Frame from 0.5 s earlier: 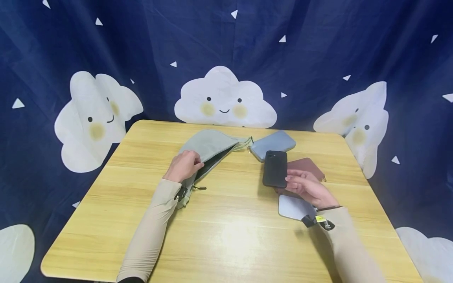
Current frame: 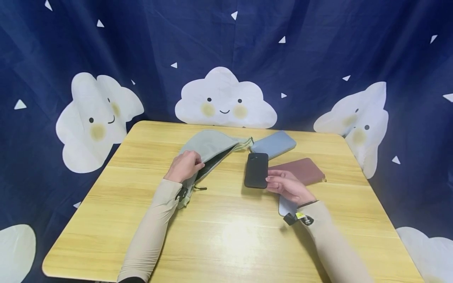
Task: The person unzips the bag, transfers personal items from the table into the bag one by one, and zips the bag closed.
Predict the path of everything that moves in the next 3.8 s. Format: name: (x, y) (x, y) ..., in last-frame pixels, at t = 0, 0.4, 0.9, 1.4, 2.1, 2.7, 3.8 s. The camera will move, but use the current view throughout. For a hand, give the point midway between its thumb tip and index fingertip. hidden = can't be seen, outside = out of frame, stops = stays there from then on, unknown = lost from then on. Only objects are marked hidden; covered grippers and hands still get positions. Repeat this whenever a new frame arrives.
black smartphone: (256, 171) (243, 171) (231, 171) (225, 166) (215, 163) (211, 164) hidden
right hand: (266, 178) (251, 178) (238, 177) (232, 172) (222, 168) (214, 166) (205, 163)

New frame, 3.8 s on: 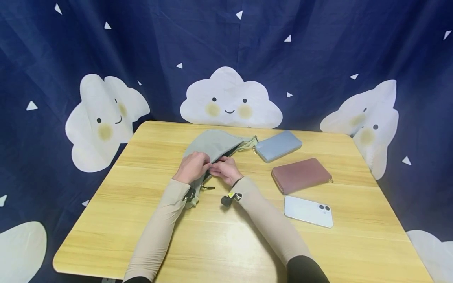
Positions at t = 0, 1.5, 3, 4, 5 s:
right hand: (209, 163) (213, 165) (284, 179) (314, 213) (317, 221)

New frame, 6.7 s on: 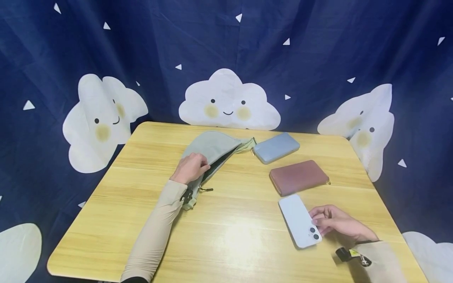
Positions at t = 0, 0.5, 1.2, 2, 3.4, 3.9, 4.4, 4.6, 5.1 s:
white smartphone: (299, 221) (293, 217) (284, 207) (263, 188) (233, 176) (226, 172) (223, 168) stops
right hand: (311, 224) (304, 220) (295, 212) (272, 193) (241, 180) (234, 176) (231, 172) (230, 171) (227, 169)

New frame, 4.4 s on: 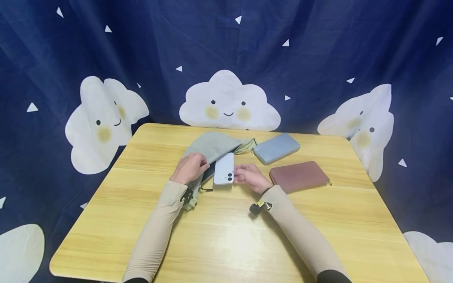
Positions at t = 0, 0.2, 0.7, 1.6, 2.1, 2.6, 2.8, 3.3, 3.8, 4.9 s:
white smartphone: (224, 169) (223, 169) (221, 167) (217, 168) (214, 168) (213, 168) (213, 168) (212, 168) (212, 167) hidden
right hand: (231, 172) (230, 171) (228, 170) (228, 167) (225, 167) (224, 165) (224, 165) (223, 165) (222, 163) (217, 157)

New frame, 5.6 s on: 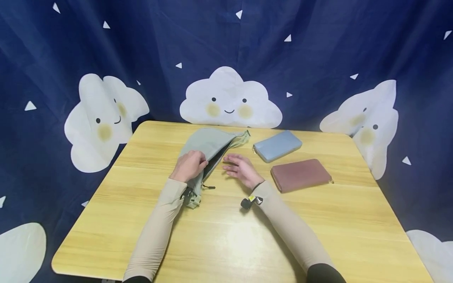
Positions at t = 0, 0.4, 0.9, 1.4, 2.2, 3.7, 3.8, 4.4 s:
right hand: (227, 157) (244, 159) (260, 164) (238, 150) (244, 140) (227, 156) stops

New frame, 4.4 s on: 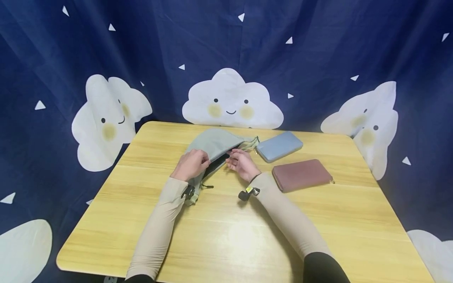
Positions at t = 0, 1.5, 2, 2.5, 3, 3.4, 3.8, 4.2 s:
right hand: (229, 154) (219, 149) (221, 149) (244, 149) (286, 149) (316, 158) (325, 169) (323, 178)

